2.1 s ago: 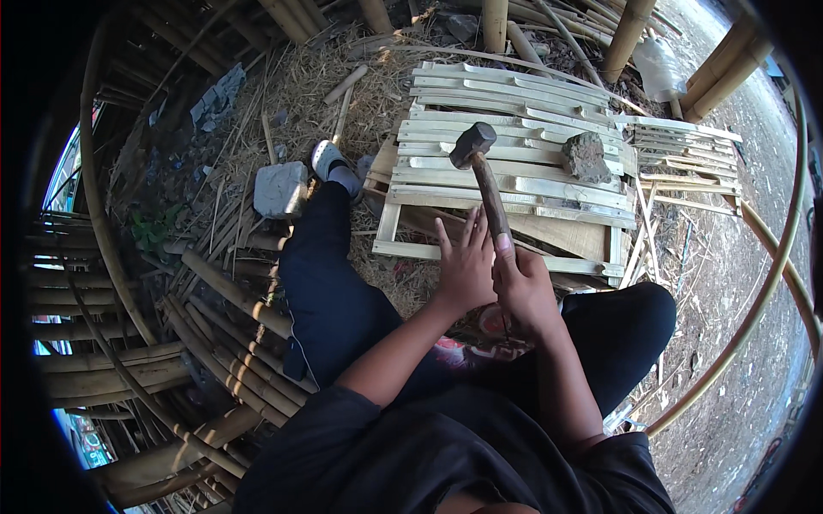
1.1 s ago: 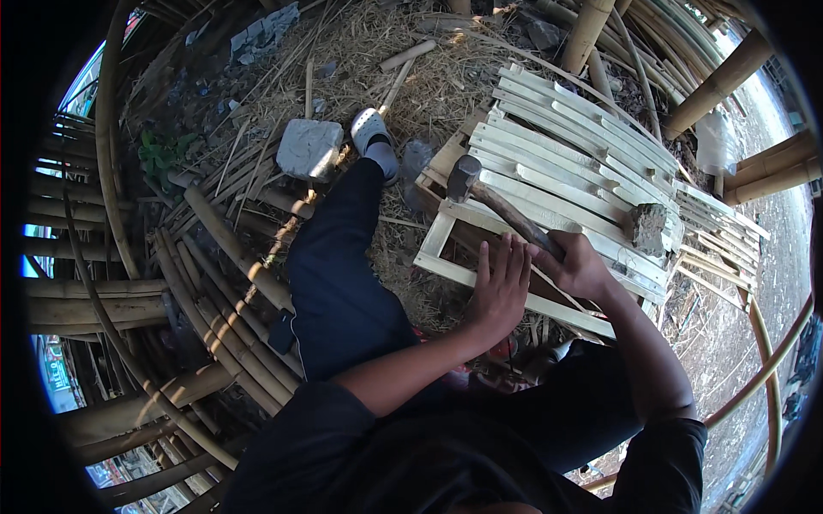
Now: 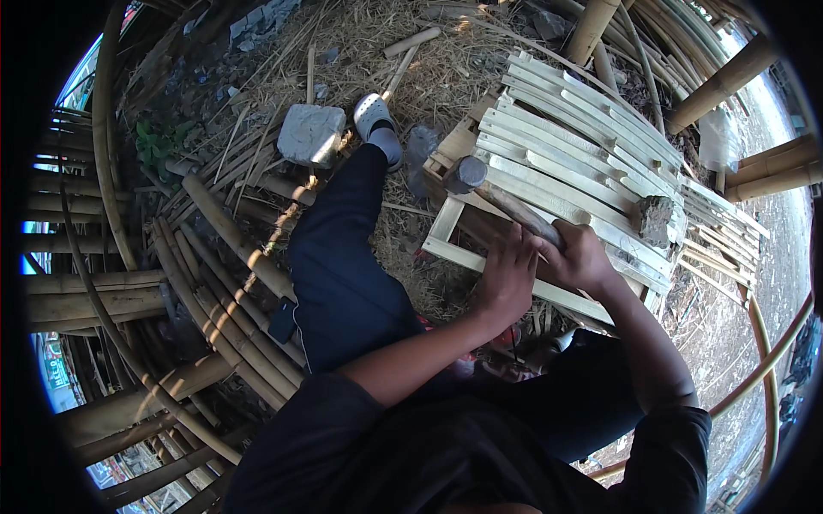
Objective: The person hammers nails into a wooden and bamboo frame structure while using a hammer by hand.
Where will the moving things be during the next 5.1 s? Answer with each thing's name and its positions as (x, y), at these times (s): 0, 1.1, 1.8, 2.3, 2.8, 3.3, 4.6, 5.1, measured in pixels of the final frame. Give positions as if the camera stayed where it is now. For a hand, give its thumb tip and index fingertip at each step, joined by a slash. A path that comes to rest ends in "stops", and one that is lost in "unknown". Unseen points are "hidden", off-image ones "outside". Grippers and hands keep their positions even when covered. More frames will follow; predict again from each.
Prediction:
wooden-handled hammer: (512, 207) (532, 200) (511, 223) (494, 228) (497, 232) (502, 229) (558, 227) (537, 227)
left hand: (526, 275)/(528, 244) (514, 285)/(527, 252) (455, 184)/(458, 184) (457, 185)/(459, 194) (458, 184)/(459, 196) (457, 184)/(459, 196) (546, 310)/(566, 267) (550, 284)/(566, 250)
right hand: (533, 243)/(558, 246) (540, 258)/(546, 289) (512, 267)/(510, 302) (490, 269)/(490, 288) (503, 261)/(490, 295) (503, 259)/(490, 293) (552, 267)/(534, 303) (536, 269)/(521, 303)

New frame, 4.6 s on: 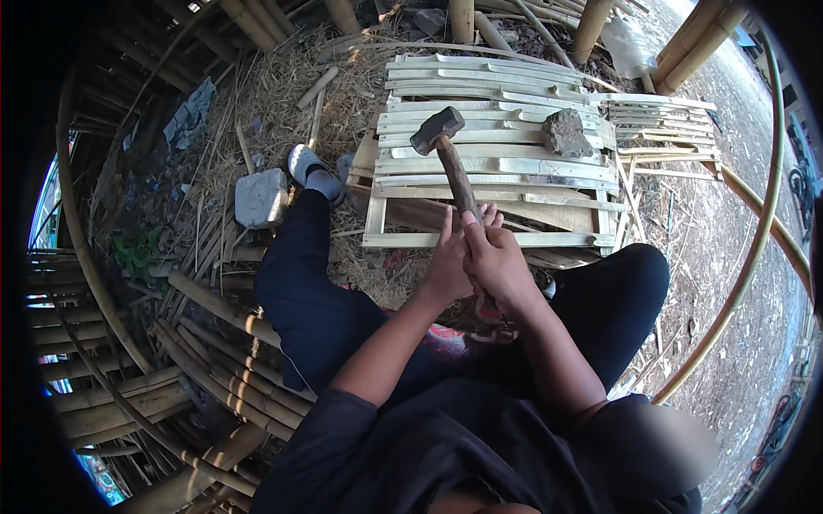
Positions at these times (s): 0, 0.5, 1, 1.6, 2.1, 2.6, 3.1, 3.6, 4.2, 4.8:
wooden-handled hammer: (458, 177) (442, 187) (420, 204) (418, 209) (405, 208) (416, 200) (421, 196) (422, 205) (429, 189) (419, 203)
left hand: (496, 258)/(497, 213) (496, 236)/(495, 200) (515, 238)/(502, 194) (505, 239)/(496, 201) (500, 240)/(494, 205) (499, 236)/(494, 203) (497, 231)/(495, 200) unknown
right hand: (469, 213)/(470, 252) (456, 221)/(461, 257) (435, 242)/(455, 205) (438, 238)/(450, 201) (422, 248)/(444, 245) (425, 245)/(433, 207) (429, 237)/(449, 203) (434, 244)/(450, 203) (435, 239)/(456, 202) (434, 241)/(449, 203)

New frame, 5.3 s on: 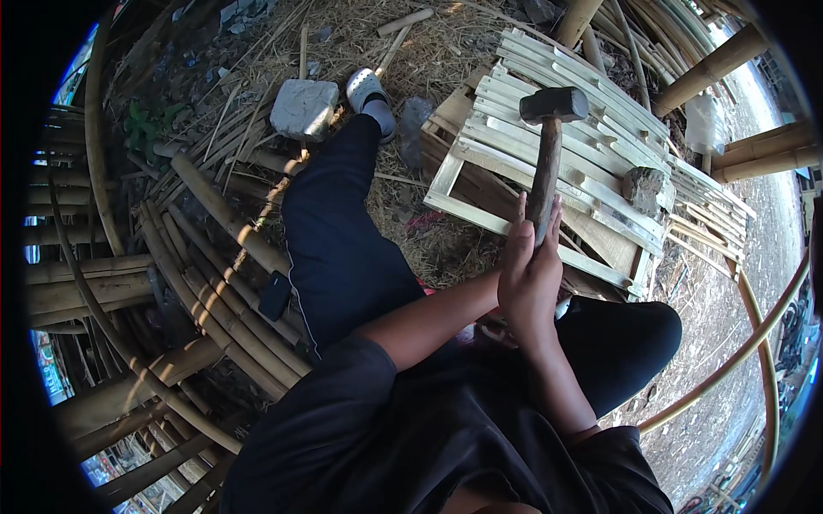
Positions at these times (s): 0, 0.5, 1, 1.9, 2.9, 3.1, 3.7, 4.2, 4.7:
wooden-handled hammer: (547, 171) (499, 180) (511, 173) (497, 178) (508, 187) (539, 182) (589, 193) (585, 196) (599, 164)
right hand: (518, 223)/(545, 201) (502, 219)/(532, 196) (506, 221)/(529, 208) (489, 220)/(504, 233) (516, 225)/(518, 234) (539, 225)/(533, 260) (586, 232)/(572, 267) (583, 228)/(569, 265) (593, 217)/(584, 249)

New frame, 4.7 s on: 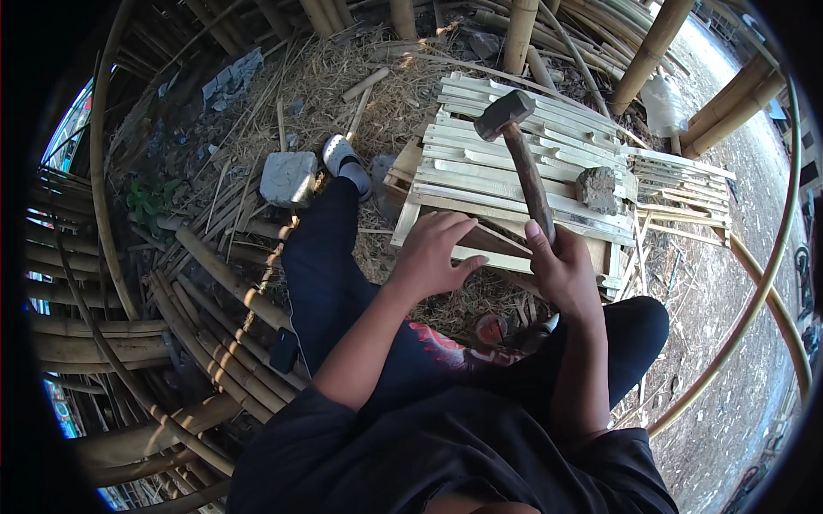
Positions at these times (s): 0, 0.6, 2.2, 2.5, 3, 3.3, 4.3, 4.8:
wooden-handled hammer: (529, 176) (487, 168) (474, 205) (478, 207) (482, 195) (471, 201) (580, 185) (431, 174)
left hand: (478, 251)/(470, 220) (481, 251)/(489, 216) (488, 253)/(487, 226) (487, 254)/(486, 230) (486, 251)/(485, 223) (485, 253)/(485, 230) (509, 202)/(503, 191) (452, 192)/(443, 182)
right hand: (531, 224)/(536, 255) (503, 200)/(525, 211) (493, 222)/(519, 230) (493, 224)/(520, 232) (493, 220)/(515, 229) (491, 226)/(507, 255) (580, 222)/(580, 245) (599, 235)/(609, 252)

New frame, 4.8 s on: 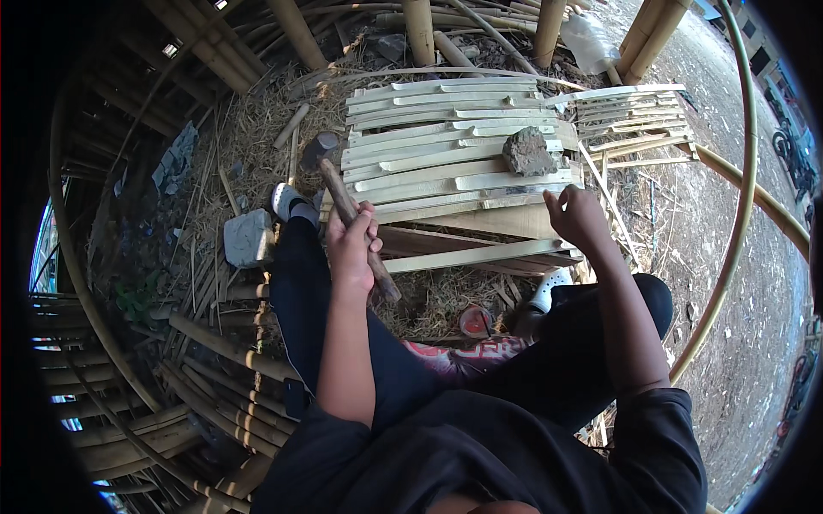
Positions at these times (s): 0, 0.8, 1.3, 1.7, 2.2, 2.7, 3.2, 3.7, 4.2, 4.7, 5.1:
wooden-handled hammer: (345, 206) (327, 243) (330, 246) (331, 246) (329, 246) (327, 245) (329, 246) (331, 242) stops
rough gray rock: (529, 152) (529, 152) (529, 152) (525, 146) (611, 156) (577, 146) (519, 142) stops
left hand: (370, 215)/(358, 208) (342, 259)/(340, 247) (351, 256)/(345, 249) (350, 256)/(344, 247) (348, 258)/(343, 249) (347, 257)/(342, 248) (345, 256)/(346, 243) (344, 252)/(351, 242) (347, 251)/(356, 238) (349, 249)/(352, 238) (353, 247)/(349, 241)
right hand: (541, 200)/(560, 212) (564, 221)/(579, 218) (558, 211)/(581, 203) (506, 165)/(555, 137) (629, 140)/(609, 156) (570, 148)/(617, 159) (529, 148)/(565, 141) (561, 198)/(595, 202) (560, 186)/(585, 197) (555, 208)/(574, 214) (559, 202)/(573, 214)

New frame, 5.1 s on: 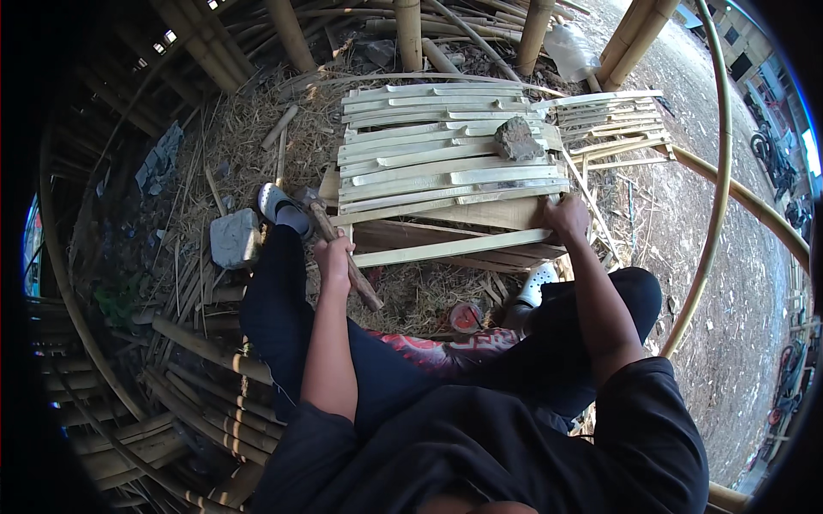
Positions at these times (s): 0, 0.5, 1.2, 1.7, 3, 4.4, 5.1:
wooden-handled hammer: (331, 234) (331, 234) (333, 237) (346, 235) (363, 246) (462, 191) (420, 222)
left hand: (348, 242)/(344, 236) (350, 241)/(344, 236) (353, 245)/(348, 234) (365, 241)/(359, 237) (383, 251)/(374, 242) (358, 259)/(351, 239) (375, 234)/(368, 223)
right hand: (545, 199)/(559, 210) (546, 195)/(557, 207) (549, 191)/(563, 201) (554, 185)/(568, 196) (523, 169)/(535, 161) (466, 241)/(489, 244) (440, 249)/(458, 251)

